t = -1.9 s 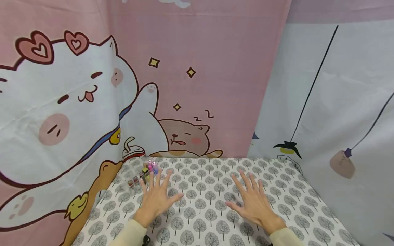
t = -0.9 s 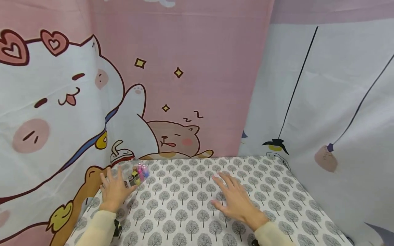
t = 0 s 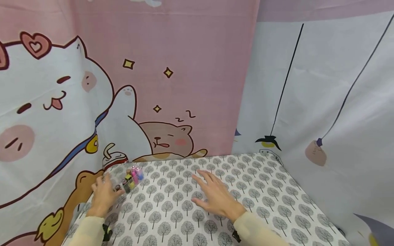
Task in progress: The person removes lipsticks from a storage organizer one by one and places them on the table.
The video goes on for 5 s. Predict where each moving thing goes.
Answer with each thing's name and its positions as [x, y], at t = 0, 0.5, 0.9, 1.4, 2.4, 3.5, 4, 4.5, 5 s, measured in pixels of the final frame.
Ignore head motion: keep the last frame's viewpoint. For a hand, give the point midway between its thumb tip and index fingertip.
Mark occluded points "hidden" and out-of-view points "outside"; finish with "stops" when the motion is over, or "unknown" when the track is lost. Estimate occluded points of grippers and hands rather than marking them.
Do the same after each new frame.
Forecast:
clear plastic lipstick organizer: [124, 178] [129, 181] [134, 183] [141, 186] [150, 190] [162, 194] [170, 195] [177, 197] [185, 198]
rose-brown lipstick: [129, 172] [134, 175] [139, 177] [147, 180] [157, 184] [171, 190] [179, 191] [187, 192] [195, 194]
pink and blue gradient lipstick: [135, 169] [139, 171] [145, 174] [154, 178] [163, 182] [179, 189] [187, 190] [195, 192] [203, 193]
left hand: [118, 182] [121, 183] [126, 185] [134, 188] [144, 191] [159, 195] [166, 195] [172, 195] [176, 196]
right hand: [195, 187] [188, 185] [183, 184] [176, 182] [167, 184] [174, 189] [183, 190] [191, 191] [199, 192]

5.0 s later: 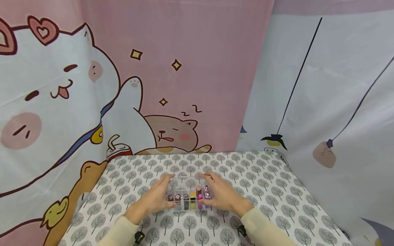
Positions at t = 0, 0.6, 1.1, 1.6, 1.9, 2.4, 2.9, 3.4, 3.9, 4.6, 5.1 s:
clear plastic lipstick organizer: [189, 193] [197, 196] [201, 196] stops
rose-brown lipstick: [199, 190] [207, 192] [211, 193] [211, 192] stops
pink and blue gradient lipstick: [207, 189] [215, 191] [219, 192] stops
left hand: [180, 191] [189, 192] [192, 192] stops
right hand: [203, 188] [212, 190] [217, 191] [216, 190] [215, 189] [213, 187] [213, 190] [214, 192] [215, 192] [214, 191] [215, 185]

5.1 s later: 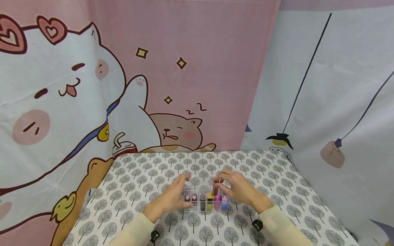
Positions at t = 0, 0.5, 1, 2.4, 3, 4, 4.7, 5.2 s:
rose-brown lipstick: [216, 188] [218, 179] [224, 170] [232, 175] stops
right hand: [219, 184] [223, 176] [229, 167] [237, 172] stops

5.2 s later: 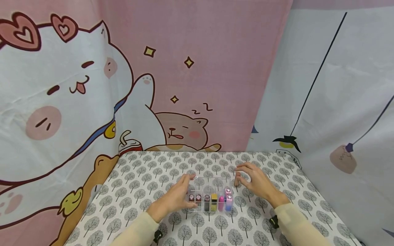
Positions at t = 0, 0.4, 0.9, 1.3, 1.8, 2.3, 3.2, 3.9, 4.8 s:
right hand: [241, 175] [239, 175] [235, 180] [232, 184] [231, 189] [231, 191] [230, 192] [231, 191] [232, 186]

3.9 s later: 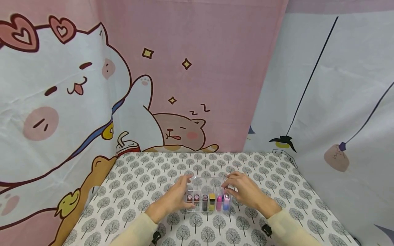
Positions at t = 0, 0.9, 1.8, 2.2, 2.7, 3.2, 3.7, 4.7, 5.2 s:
pink and blue gradient lipstick: [225, 191] [225, 189] [227, 181] [230, 178] [235, 175] [240, 174] [244, 175] [244, 177] [243, 178]
right hand: [228, 190] [229, 185] [233, 177] [236, 174] [241, 170] [246, 168] [249, 168] [249, 172] [248, 173]

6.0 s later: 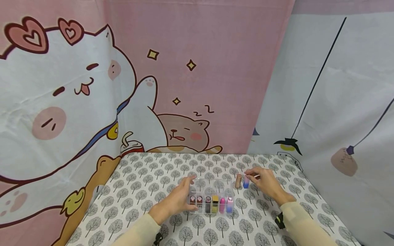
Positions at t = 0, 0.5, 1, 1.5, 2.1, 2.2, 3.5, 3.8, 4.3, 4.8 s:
right hand: [252, 176] [251, 176] [251, 173] [249, 173] [245, 177] [243, 179] [232, 199] [233, 201] stops

